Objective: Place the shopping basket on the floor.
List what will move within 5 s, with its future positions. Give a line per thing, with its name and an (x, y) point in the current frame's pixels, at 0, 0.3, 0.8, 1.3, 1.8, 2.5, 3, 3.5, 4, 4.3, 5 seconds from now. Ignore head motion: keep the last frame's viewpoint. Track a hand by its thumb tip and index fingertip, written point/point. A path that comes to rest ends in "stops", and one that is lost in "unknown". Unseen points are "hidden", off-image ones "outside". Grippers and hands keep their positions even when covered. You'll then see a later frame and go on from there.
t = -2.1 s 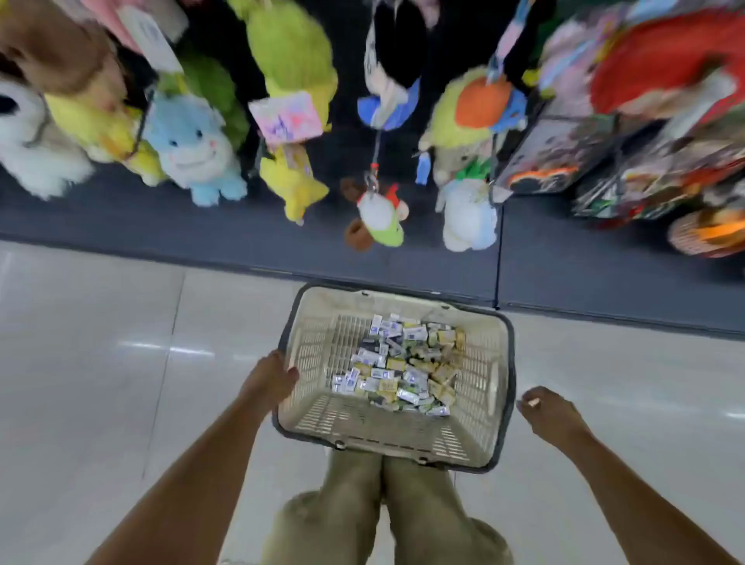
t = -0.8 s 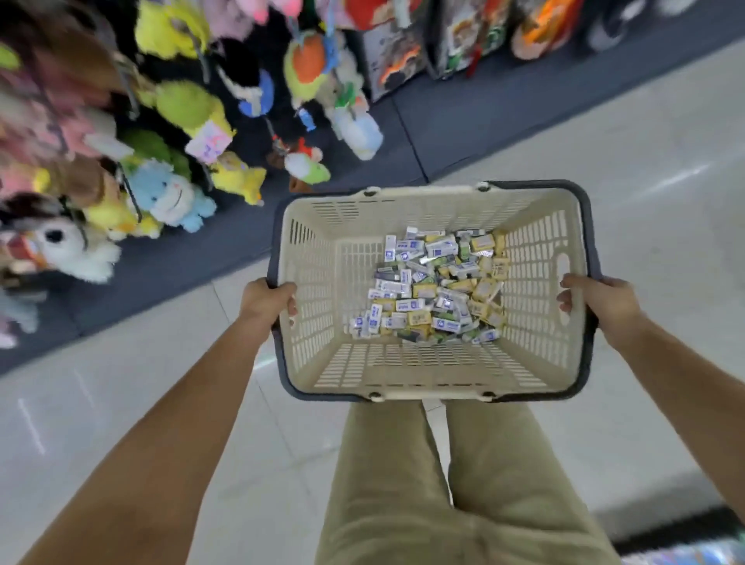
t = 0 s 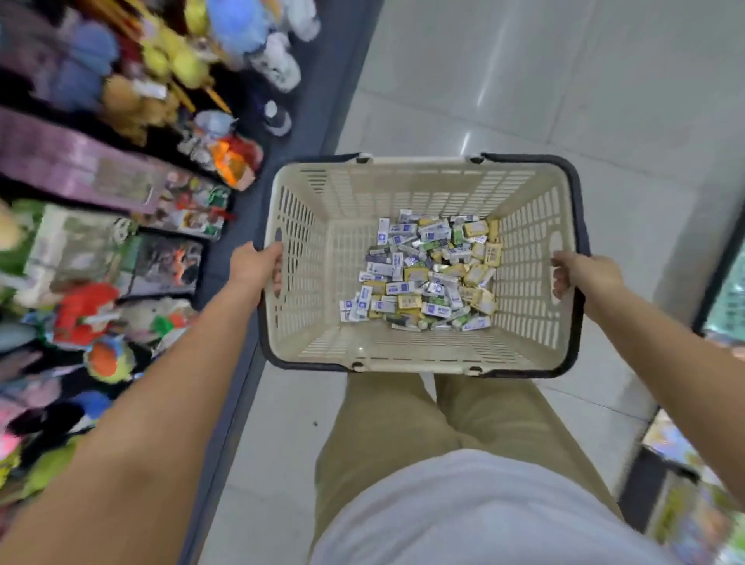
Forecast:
beige shopping basket with black handles: (421, 266) (511, 119) outside outside outside outside outside outside outside outside outside
left hand: (283, 239)/(275, 247) (366, 63)/(354, 77) outside outside outside outside outside outside outside outside outside
right hand: (556, 254)/(557, 262) (654, 132)/(650, 143) outside outside outside outside outside outside outside outside outside

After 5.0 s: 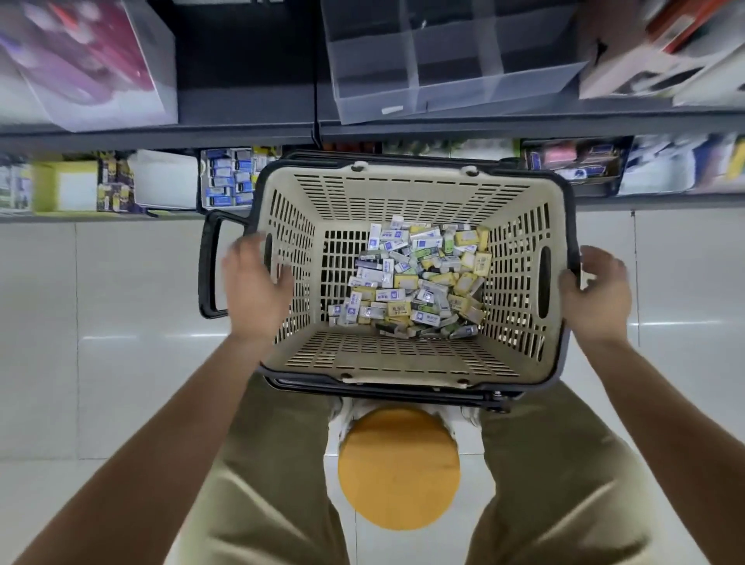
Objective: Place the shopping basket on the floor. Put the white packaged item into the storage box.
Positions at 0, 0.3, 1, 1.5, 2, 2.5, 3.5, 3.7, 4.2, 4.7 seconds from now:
beige shopping basket with black handles: (413, 280) (408, 236) stops
white eraser with blue label: hidden hidden hidden (418, 249) (422, 254) (411, 217) (383, 153) (368, 87) (343, 113) (324, 116)
white eraser with blue label: hidden hidden hidden (406, 237) (409, 239) (397, 210) (359, 142) (319, 95) (309, 85) (311, 85)
white eraser with blue label: hidden hidden hidden (392, 245) (395, 248) (382, 218) (339, 146) (300, 104) (290, 96) (286, 99)
left hand: (292, 268)/(276, 243) (387, 283)/(380, 261) (382, 269)/(378, 260) (412, 233)/(414, 226) (415, 243)/(418, 226) (404, 213)/(406, 198) (359, 144)/(359, 130) (324, 102)/(312, 88) (315, 90)/(301, 80) (313, 89)/(307, 84)
right hand: (561, 273)/(561, 260) (454, 276)/(455, 257) (425, 240)/(430, 227) (415, 246)/(405, 238) (418, 249)/(418, 224) (413, 209)/(413, 193) (399, 140)/(393, 124) (383, 71)/(379, 66) (343, 104)/(342, 93) (323, 92)/(309, 52)

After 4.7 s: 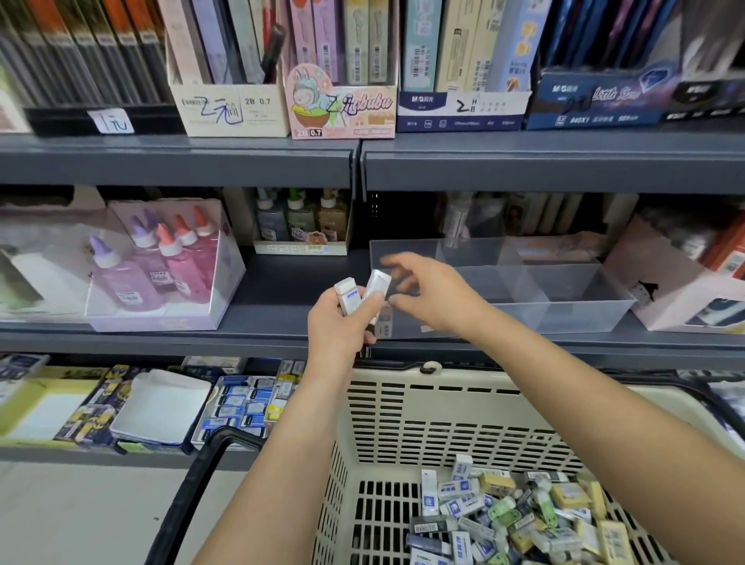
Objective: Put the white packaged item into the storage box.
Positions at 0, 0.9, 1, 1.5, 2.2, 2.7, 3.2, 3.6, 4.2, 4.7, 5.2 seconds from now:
white eraser with blue label: (376, 288) (389, 278) (394, 271) (387, 303) (384, 296) (384, 296) hidden hidden hidden hidden hidden
white eraser with blue label: (348, 297) (353, 297) (346, 299) (354, 300) (364, 287) (397, 264) (384, 294) (384, 288) stops
white eraser with blue label: hidden hidden hidden hidden hidden hidden hidden hidden hidden (452, 489) (457, 473)
white eraser with blue label: hidden hidden hidden hidden hidden hidden hidden hidden hidden (421, 505) (412, 467)
left hand: (377, 293)/(368, 292) (368, 296)/(366, 288) (357, 301)/(361, 293) (364, 304)/(367, 299) (364, 294)/(368, 281) (374, 305)/(362, 284) (377, 314)/(378, 288) (407, 322)/(411, 319) (440, 489)/(438, 472) (402, 505)/(420, 475) (420, 488)/(418, 472)
right hand: (385, 298)/(375, 266) (397, 266)/(393, 257) (400, 263)/(395, 257) (382, 316)/(382, 302) (385, 281)/(379, 263) (399, 257)/(394, 249) (373, 313)/(375, 299) (443, 325)/(439, 298) (479, 482)/(469, 467) (468, 502)/(454, 471) (466, 480)/(467, 468)

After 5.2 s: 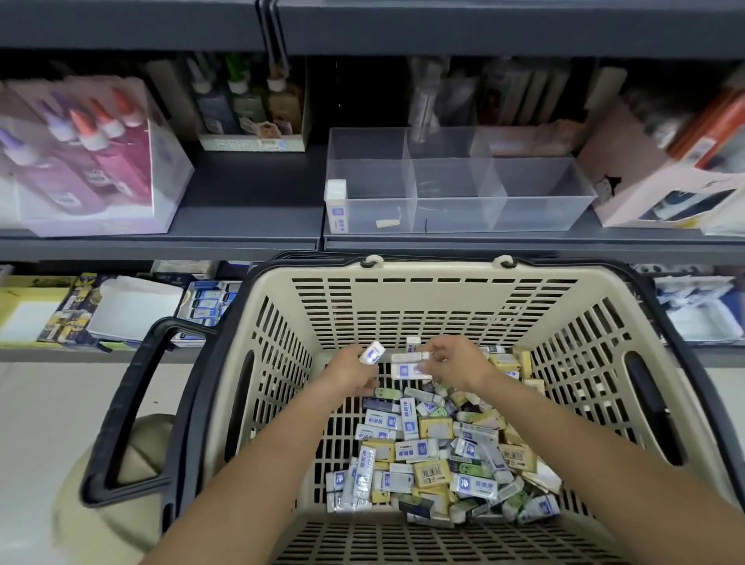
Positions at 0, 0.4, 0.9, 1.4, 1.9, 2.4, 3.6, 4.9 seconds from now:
white eraser with blue label: (410, 358) (407, 343) (407, 314) (388, 216) (342, 176) hidden hidden hidden
white eraser with blue label: (410, 372) (402, 361) (386, 334) (332, 235) (322, 208) (332, 200) (319, 162) (319, 162)
white eraser with blue label: (371, 354) (368, 335) (359, 303) (304, 208) (299, 195) (301, 189) (308, 180) (355, 138)
left hand: (377, 371)/(377, 358) (392, 349)/(389, 341) (382, 317)/(373, 303) (329, 218)/(319, 204) (318, 197)/(314, 193) (323, 187)/(326, 187) (309, 191)/(309, 167) (328, 196)/(313, 170)
right hand: (417, 363)/(419, 353) (417, 351)/(411, 354) (415, 325)/(411, 308) (390, 204)/(384, 196) (344, 166)/(337, 165) (330, 193)/(326, 184) (330, 150)/(322, 148) (363, 135)/(358, 132)

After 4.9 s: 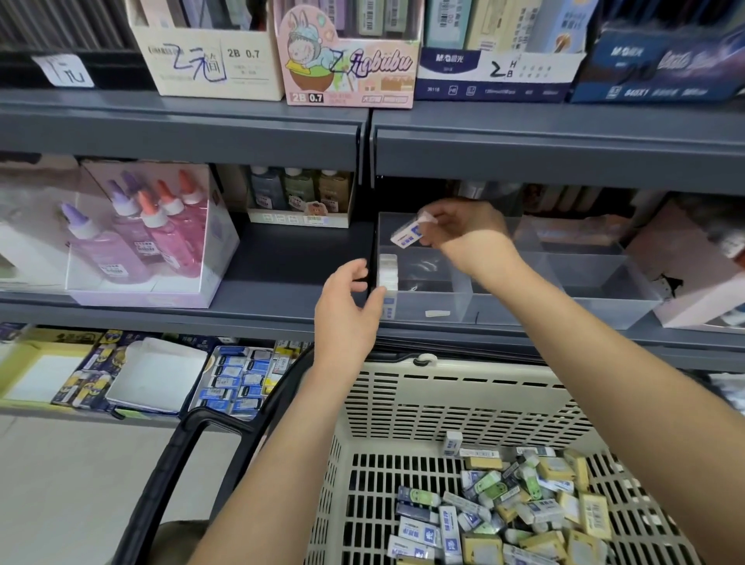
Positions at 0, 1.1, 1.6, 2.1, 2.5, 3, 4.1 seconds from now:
white eraser with blue label: (411, 231) (387, 254) stops
white eraser with blue label: (452, 443) (452, 443) (458, 447) (451, 451) (424, 450) (453, 486) (457, 494)
left hand: (379, 285)/(365, 257) (451, 362)/(458, 366) (428, 460)/(424, 449) (450, 453)/(447, 442) (429, 437)/(430, 433) (463, 464)/(481, 484) (478, 512)/(476, 494)
right hand: (419, 227)/(413, 224) (499, 376)/(493, 368) (448, 443)/(475, 471) (458, 437)/(453, 467) (470, 505)/(472, 495) (474, 490)/(467, 474) outside/(545, 549)

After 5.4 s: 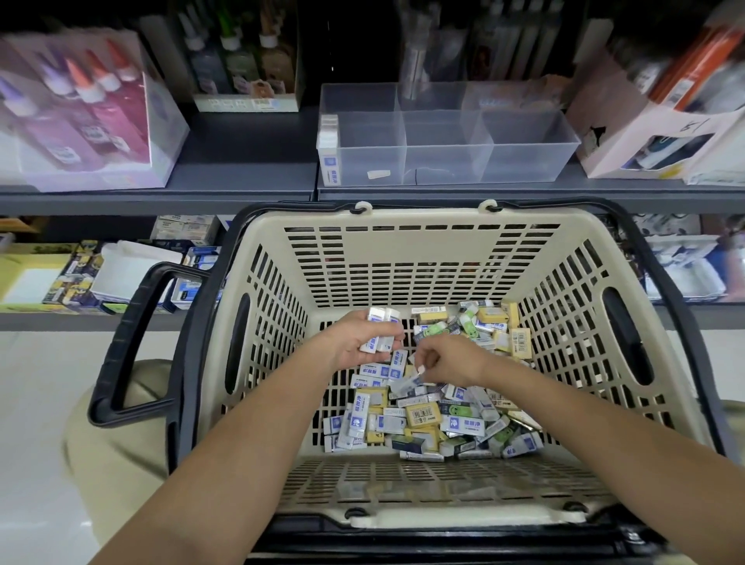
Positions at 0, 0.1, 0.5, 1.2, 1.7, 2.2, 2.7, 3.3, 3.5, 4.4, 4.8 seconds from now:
white eraser with blue label: (406, 383) (407, 365) (409, 283) (351, 147) (348, 152) (345, 157) (342, 163) stops
white eraser with blue label: (374, 331) (378, 346) (386, 265) (310, 145) (331, 150) (334, 125) (344, 128) (345, 142) (342, 137) hidden hidden
white eraser with blue label: (390, 330) (387, 321) (389, 250) (289, 153) (308, 153) (311, 150) (302, 144) (313, 150) (320, 148) (350, 145) (341, 136)
white eraser with blue label: hidden hidden hidden hidden hidden (308, 159) (294, 154) (290, 155) (291, 154) (293, 164) (317, 146)
left hand: (406, 331)/(399, 326) (408, 333)/(401, 328) (408, 261)/(407, 258) (311, 144)/(306, 138) (331, 157)/(334, 140) (340, 149)/(338, 140) (322, 145)/(310, 141) (312, 150)/(314, 136) (317, 148)/(318, 131) (294, 150)/(308, 135) (321, 149)/(319, 122)
right hand: (418, 377)/(418, 366) (419, 359)/(419, 350) (419, 269)/(417, 261) (352, 129)/(348, 126) (338, 109)/(335, 127) (343, 113)/(335, 117) (346, 123)/(343, 120) (353, 131)/(339, 137) (349, 109)/(339, 116) (351, 129)/(344, 135) (325, 110)/(322, 118)

